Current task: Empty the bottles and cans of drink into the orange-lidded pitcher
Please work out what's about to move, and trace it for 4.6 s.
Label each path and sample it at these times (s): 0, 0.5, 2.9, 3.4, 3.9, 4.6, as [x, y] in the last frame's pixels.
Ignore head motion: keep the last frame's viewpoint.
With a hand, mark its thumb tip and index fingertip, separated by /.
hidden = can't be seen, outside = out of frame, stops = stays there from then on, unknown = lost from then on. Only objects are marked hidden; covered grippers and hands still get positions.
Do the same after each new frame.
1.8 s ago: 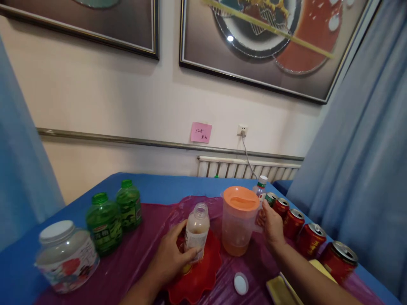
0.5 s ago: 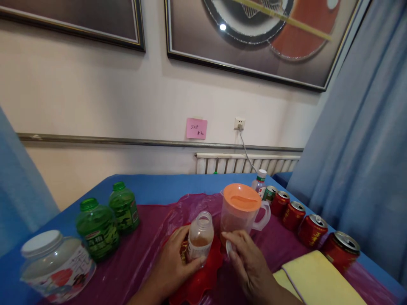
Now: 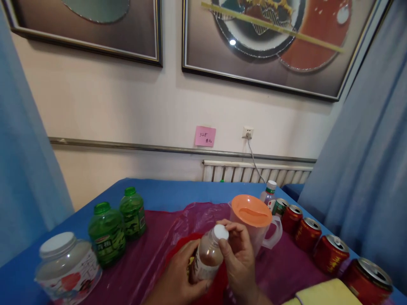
white bottle cap: [221, 232] [224, 240] [230, 247] [232, 248] [230, 247] [228, 250]
right hand: [222, 240]/[226, 230] [224, 251]/[223, 235] [231, 261]/[227, 240] [232, 266]/[229, 240] [232, 259]/[229, 243] [228, 264]/[228, 240]

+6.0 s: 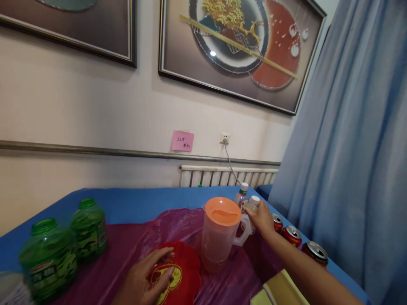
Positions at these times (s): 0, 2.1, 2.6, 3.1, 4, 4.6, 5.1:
clear bottle with pink peach label: [11, 290] [11, 290] outside [140, 240] [162, 254] [166, 260] [164, 250]
white bottle cap: hidden outside outside [150, 217] [192, 254] [186, 294] [170, 300]
left hand: [171, 269]/[172, 251] outside outside [147, 253]/[136, 231] [156, 265]/[166, 240] [156, 272]/[169, 245] [157, 265]/[157, 238]

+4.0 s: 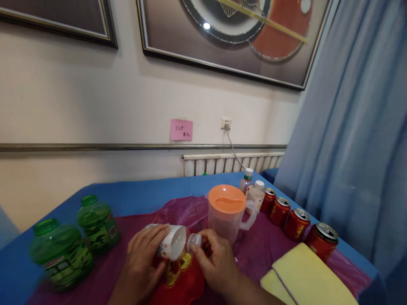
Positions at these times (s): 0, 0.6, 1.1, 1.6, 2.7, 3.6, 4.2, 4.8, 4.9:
clear bottle with pink peach label: [169, 241] [174, 246] [171, 237] [168, 238] [180, 245] [183, 247] stops
white bottle cap: [196, 242] [192, 280] [179, 283] [204, 269] [219, 293] stops
clear pitcher with orange lid: [225, 214] [225, 214] [225, 214] [225, 214] [226, 221] [218, 203] [216, 203] stops
left hand: [163, 253]/[170, 231] [163, 259]/[172, 235] [163, 253]/[161, 229] [167, 250]/[158, 228] [172, 261]/[166, 234] [174, 272]/[172, 240] [174, 279]/[172, 244] stops
right hand: [193, 248]/[194, 243] [195, 265]/[196, 237] [184, 296]/[184, 279] [205, 280]/[197, 262] [240, 196]/[247, 209] [207, 176]/[228, 179] [203, 179]/[222, 179] stops

